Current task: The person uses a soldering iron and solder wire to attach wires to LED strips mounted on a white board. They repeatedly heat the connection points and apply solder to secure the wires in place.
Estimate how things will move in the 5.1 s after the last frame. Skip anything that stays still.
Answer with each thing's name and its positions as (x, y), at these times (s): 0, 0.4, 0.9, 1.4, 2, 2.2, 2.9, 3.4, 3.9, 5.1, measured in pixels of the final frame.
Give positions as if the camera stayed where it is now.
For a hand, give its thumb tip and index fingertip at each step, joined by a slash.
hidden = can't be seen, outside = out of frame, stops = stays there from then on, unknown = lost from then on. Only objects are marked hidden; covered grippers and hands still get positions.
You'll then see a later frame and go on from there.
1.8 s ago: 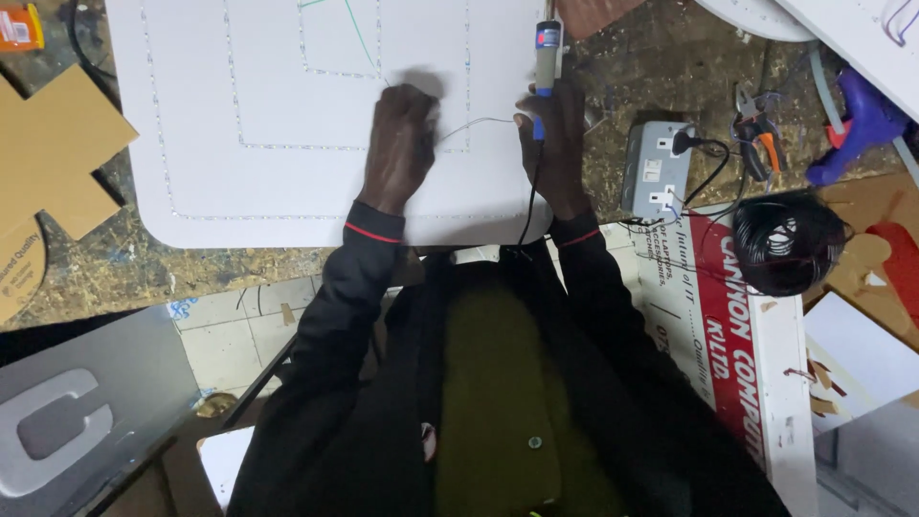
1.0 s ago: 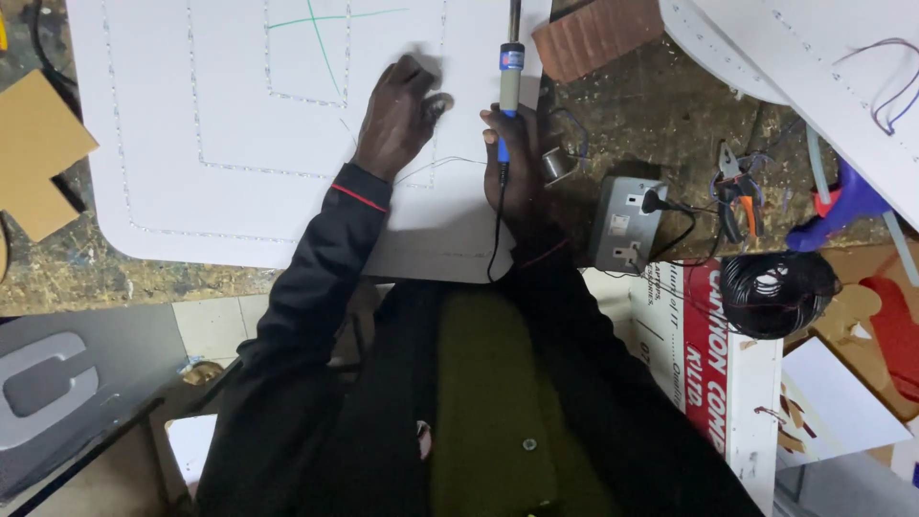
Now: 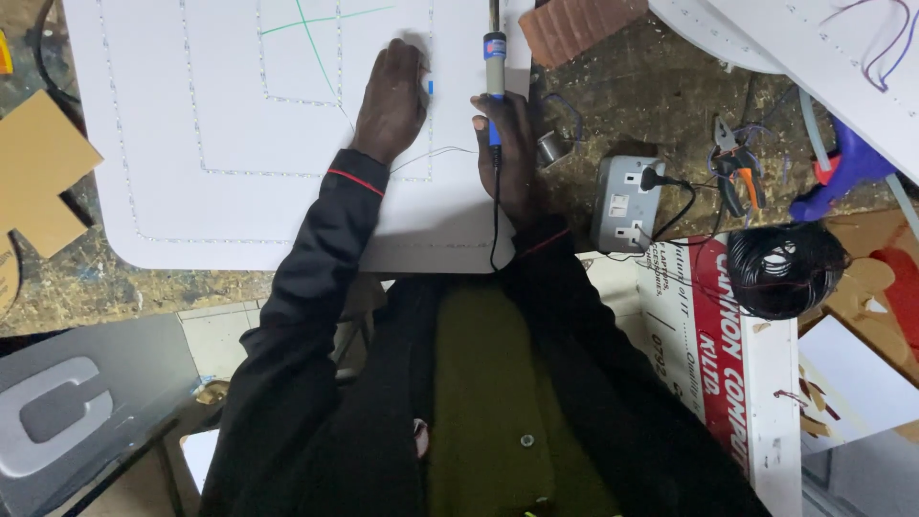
blue and grey soldering iron: (494, 69) (494, 68) (493, 71) (488, 71) (489, 68) (494, 68) (495, 70) (493, 71) (488, 72) (449, 41)
white LED strip: (431, 26) (431, 26) (431, 26) (420, 7) (408, 9) (409, 24) (390, 17) (407, 22) (420, 33) (433, 38)
left hand: (413, 83)/(421, 74) (402, 88)/(429, 68) (424, 73)/(419, 82) (392, 51)/(401, 62) (385, 44)/(401, 44) (385, 105)/(401, 76) (368, 59)/(383, 59) (383, 53)/(396, 60) (423, 85)/(428, 81) (431, 91)/(432, 78)
right hand: (479, 120)/(472, 104) (478, 121)/(471, 104) (477, 122)/(470, 107) (475, 121)/(467, 108) (475, 117)/(467, 104) (482, 117)/(469, 105) (482, 122)/(469, 106) (483, 126)/(467, 109) (479, 124)/(463, 114) (434, 94)/(426, 87)

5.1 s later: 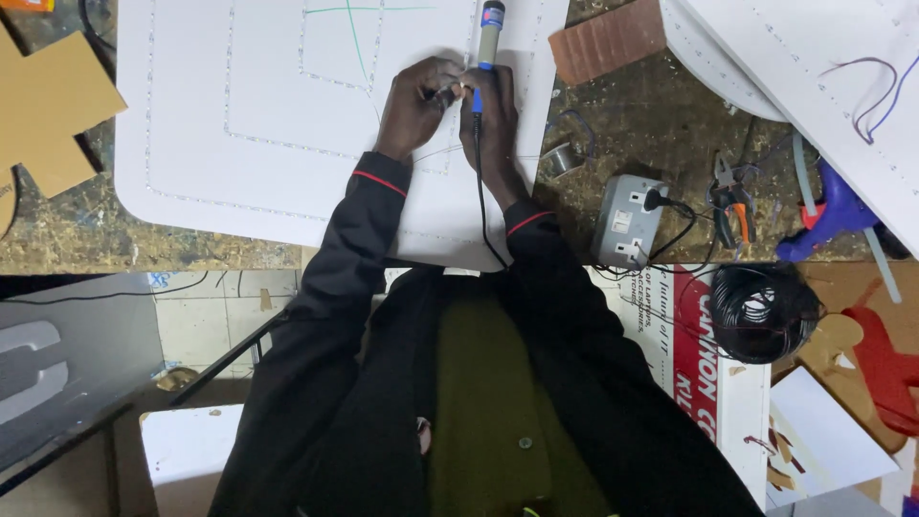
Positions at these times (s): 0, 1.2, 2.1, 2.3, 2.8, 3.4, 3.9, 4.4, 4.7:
blue and grey soldering iron: (490, 37) (498, 43) (508, 55) (510, 54) stops
left hand: (461, 86)/(465, 73) (464, 73)/(469, 69) (468, 81)/(471, 68) (468, 82)/(470, 68) (466, 84)/(469, 68) (465, 85)/(469, 64) (464, 87)/(468, 66) (460, 88)/(461, 51) (461, 88)/(452, 63)
right hand: (467, 86)/(461, 77) (478, 88)/(468, 82) (481, 102)/(477, 92) stops

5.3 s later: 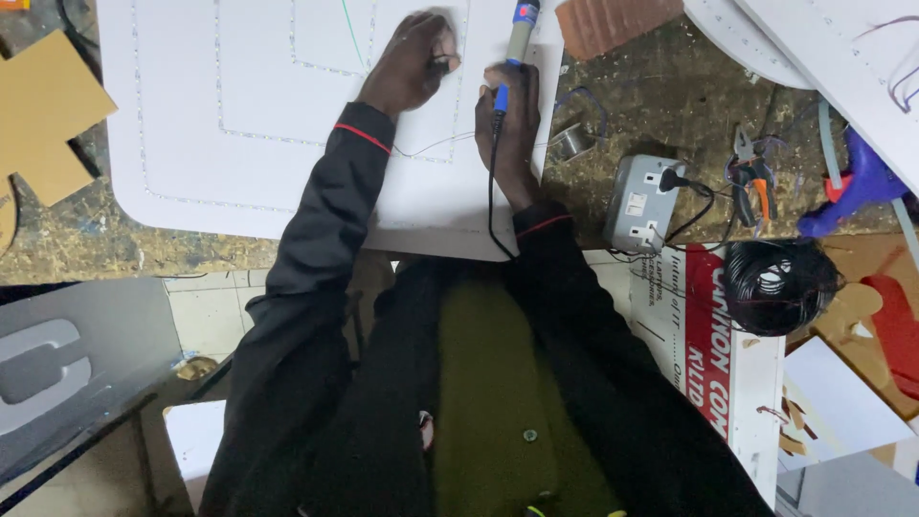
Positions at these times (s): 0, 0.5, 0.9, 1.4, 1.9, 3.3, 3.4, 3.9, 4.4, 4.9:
blue and grey soldering iron: (521, 33) (520, 34) (516, 32) (517, 38) (519, 58) (558, 100) stops
thin solder wire: (437, 142) (437, 142) (437, 142) (437, 142) (462, 128) (487, 131) stops
left hand: (437, 59)/(449, 60) (459, 66)/(445, 57) (435, 54)/(420, 49) (392, 103)/(375, 110) (422, 85)/(429, 87) (427, 104)/(444, 95) stops
right hand: (489, 87)/(486, 73) (487, 86)/(485, 74) (484, 87)/(482, 76) (485, 89)/(483, 77) (517, 107)/(536, 63) (603, 109)/(579, 94) (604, 109)/(580, 94) (603, 111)/(579, 96) stops

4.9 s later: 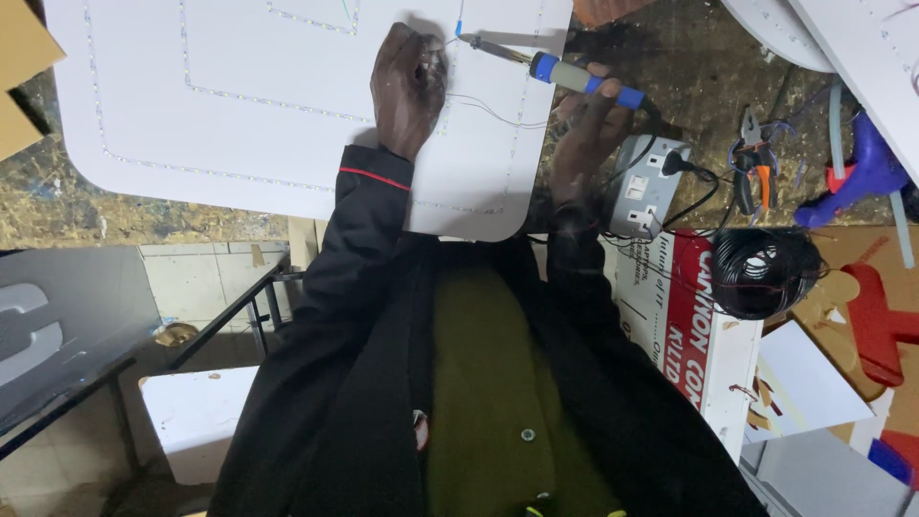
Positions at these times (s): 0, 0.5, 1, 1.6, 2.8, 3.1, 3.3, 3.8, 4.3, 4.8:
blue and grey soldering iron: (563, 73) (565, 73) (565, 74) (566, 74) (588, 24) (560, 11) (548, 9) outside outside outside
thin solder wire: (484, 105) (484, 105) (485, 103) (485, 102) (470, 96) (433, 124) stops
left hand: (417, 72)/(437, 56) (421, 69)/(436, 58) (425, 72)/(444, 55) (428, 66)/(447, 53) (388, 66)/(389, 50) (411, 34)/(435, 10) (430, 21)/(465, 14) (453, 11)/(432, 15) (455, 25)/(452, 28) (458, 30)/(446, 29)
right hand: (615, 93)/(591, 72) (614, 96)/(592, 70) (613, 92)/(590, 73) (613, 93)/(589, 75) (574, 89)/(574, 63) (535, 71)/(526, 69) (510, 63)/(508, 64) (472, 36)/(465, 37) (495, 23)/(493, 27) (493, 27)/(494, 28)

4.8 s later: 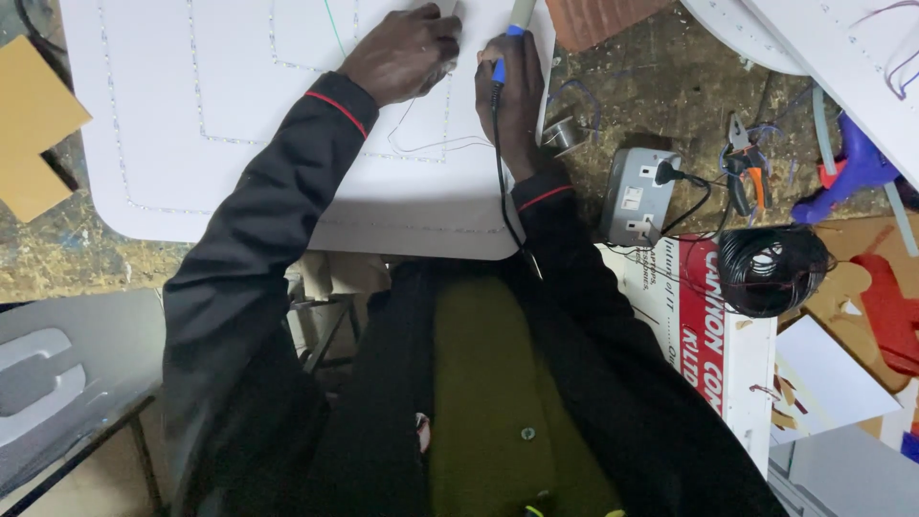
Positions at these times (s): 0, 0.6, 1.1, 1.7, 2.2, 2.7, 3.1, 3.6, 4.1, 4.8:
left hand: (452, 59)/(441, 59) (452, 53)/(445, 54) (451, 56)/(438, 62) (438, 51)/(432, 57) (439, 68)/(435, 67) (451, 64)/(445, 54) (439, 67)/(434, 59) (442, 65)/(439, 59) (429, 65)/(429, 67) (450, 67)/(447, 57)

